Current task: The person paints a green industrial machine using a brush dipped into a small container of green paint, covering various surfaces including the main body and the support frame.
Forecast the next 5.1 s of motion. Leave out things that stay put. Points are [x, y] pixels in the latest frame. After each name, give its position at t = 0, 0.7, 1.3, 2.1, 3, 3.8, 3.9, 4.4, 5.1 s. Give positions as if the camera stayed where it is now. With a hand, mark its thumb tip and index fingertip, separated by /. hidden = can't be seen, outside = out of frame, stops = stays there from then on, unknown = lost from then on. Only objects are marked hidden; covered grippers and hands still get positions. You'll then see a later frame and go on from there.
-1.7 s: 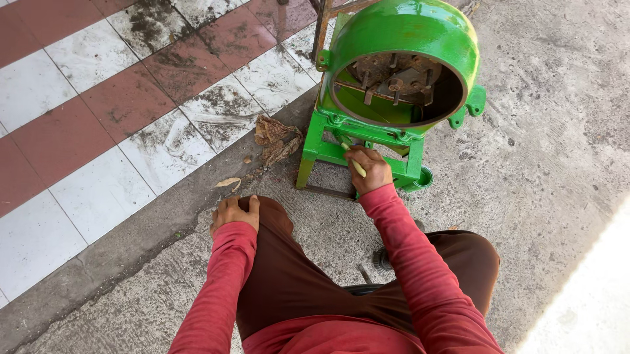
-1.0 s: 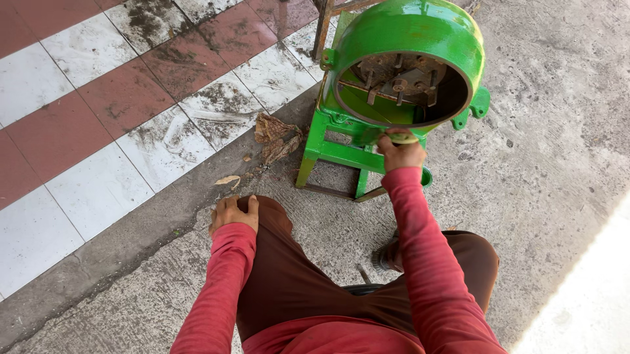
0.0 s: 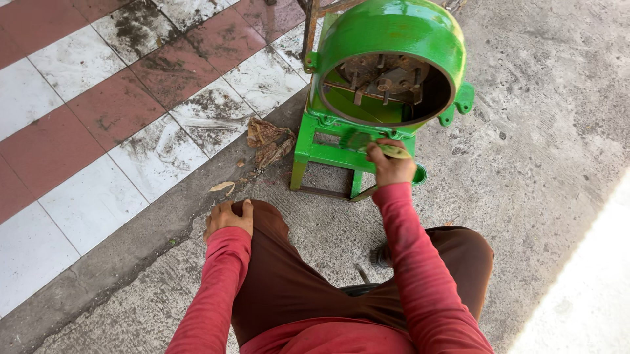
paintbrush with pale yellow handle: [375, 147] [410, 150] [432, 154] [415, 161] [436, 160] [441, 152] [433, 154] [435, 153] [444, 145]
left hand: [247, 203]/[231, 204] [246, 202]/[229, 201] [245, 201]/[228, 200] [244, 198]/[227, 197] [238, 200]/[220, 199] [235, 205]/[208, 200] [237, 210]/[204, 200] [246, 251]/[200, 229] [254, 252]/[227, 226]
right hand: [376, 146]/[381, 144] [404, 145]/[410, 145] [433, 151]/[436, 150] [416, 156]/[419, 159] [440, 159]/[443, 161] [439, 155]/[440, 154] [436, 155]/[438, 151] [436, 151]/[437, 147] [442, 154]/[444, 149]

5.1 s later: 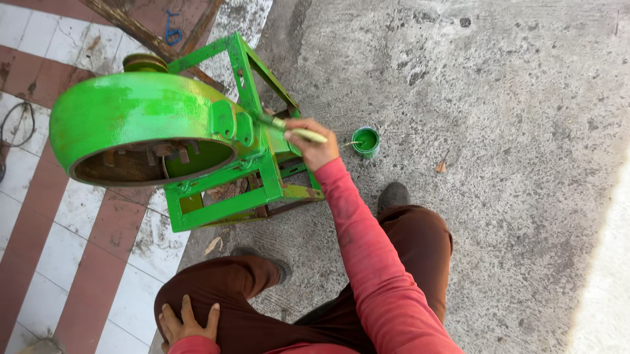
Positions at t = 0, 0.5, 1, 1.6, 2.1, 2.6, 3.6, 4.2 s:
paintbrush with pale yellow handle: [286, 126] [290, 106] [299, 153] [302, 152] [305, 160] [281, 157] [267, 176] [270, 179]
left hand: [218, 307]/[185, 298] [209, 304]/[172, 301] [205, 292]/[169, 288] [196, 298]/[165, 295] stops
right hand: [289, 136]/[291, 128] [288, 101]/[291, 100] [303, 149]/[307, 149] [308, 150]/[313, 151] [300, 156]/[307, 153] [283, 163]/[287, 157] [264, 182]/[263, 176] [269, 190]/[266, 183]

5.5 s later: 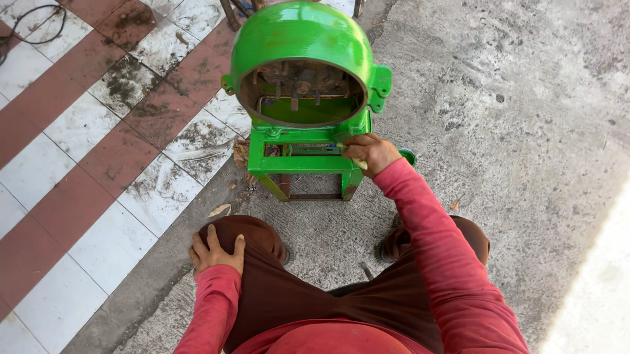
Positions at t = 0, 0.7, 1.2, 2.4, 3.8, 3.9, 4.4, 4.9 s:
paintbrush with pale yellow handle: [348, 152] [352, 144] [352, 128] [348, 135] [258, 156] [255, 155] [284, 159] [293, 159]
right hand: [355, 164]/[346, 158] [356, 155]/[345, 151] [352, 136]/[356, 126] [346, 142]/[349, 134] [262, 160]/[255, 154] [261, 160]/[251, 154] [279, 161]/[273, 157] [303, 165]/[290, 158]

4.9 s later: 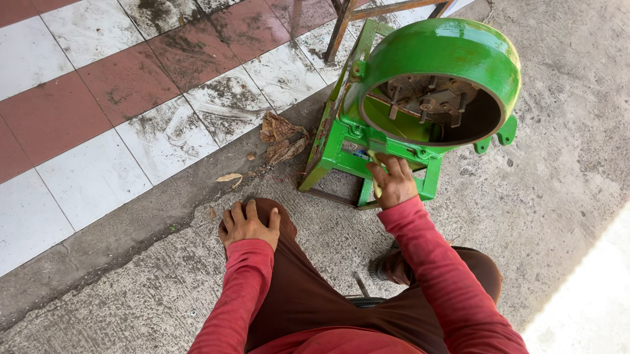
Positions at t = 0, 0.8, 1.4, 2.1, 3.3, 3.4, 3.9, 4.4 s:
paintbrush with pale yellow handle: [375, 167] [427, 186] [445, 232] [458, 239] [462, 241] [465, 244] [470, 247] [455, 210]
left hand: [276, 213]/[252, 202] [269, 210]/[250, 199] [371, 161]/[377, 148] [388, 167]/[398, 149] [261, 210]/[242, 194] [263, 208]/[242, 193] [259, 205]/[227, 195] [271, 197]/[233, 196]
right hand: [381, 177]/[373, 165] [420, 194]/[423, 188] [448, 237]/[450, 231] [466, 243]/[465, 238] [479, 249]/[470, 246] [479, 250]/[471, 247] [484, 256]/[475, 250] [462, 210]/[460, 208]

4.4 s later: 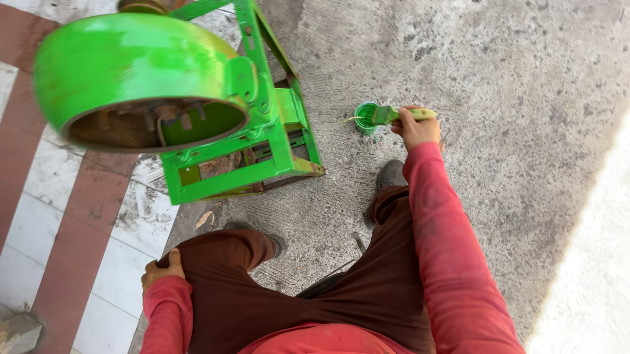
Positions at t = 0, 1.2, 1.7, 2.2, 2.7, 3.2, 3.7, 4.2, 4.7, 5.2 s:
paintbrush with pale yellow handle: [396, 115] [379, 117] [377, 120] [390, 122] [392, 131] [397, 129] [383, 103] [370, 104] [366, 119] [322, 94]
left hand: [175, 249]/[154, 264] [163, 261]/[137, 276] [160, 262]/[135, 277] [161, 262]/[135, 277] [163, 259]/[139, 274] [172, 247]/[144, 261] [185, 234]/[164, 248] [195, 248]/[161, 248] [195, 250]/[163, 250] [191, 254]/[163, 253]
right hand: [403, 110]/[402, 109] [379, 115]/[384, 116] [377, 118]/[381, 119] [399, 114]/[396, 123] [415, 129]/[393, 131] [402, 125]/[393, 123] [397, 103]/[391, 100] [385, 102]/[383, 98] [384, 119]/[385, 116] [339, 90]/[335, 88]

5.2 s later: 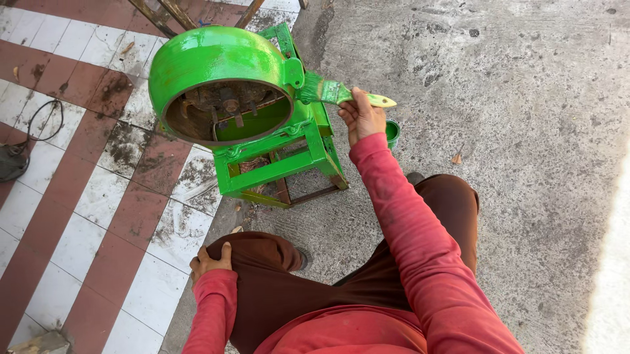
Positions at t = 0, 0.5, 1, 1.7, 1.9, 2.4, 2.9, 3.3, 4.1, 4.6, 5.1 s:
paintbrush with pale yellow handle: [346, 95] [345, 89] [342, 97] [339, 94] [335, 96] [334, 97] [349, 122] [310, 141] [300, 135] [299, 135] [302, 141]
left hand: [229, 245]/[203, 247] [228, 246]/[202, 249] [227, 245]/[202, 248] [227, 245]/[202, 249] [226, 245]/[201, 248] [226, 245]/[201, 248] [224, 244]/[201, 245] [229, 242]/[212, 238] stops
right hand: [360, 91]/[356, 91] [347, 87]/[346, 89] [343, 91]/[343, 91] [335, 91]/[336, 91] [332, 86]/[335, 88] [337, 91]/[339, 92] [347, 120]/[351, 116] [307, 145]/[309, 137] [298, 144]/[299, 134] stops

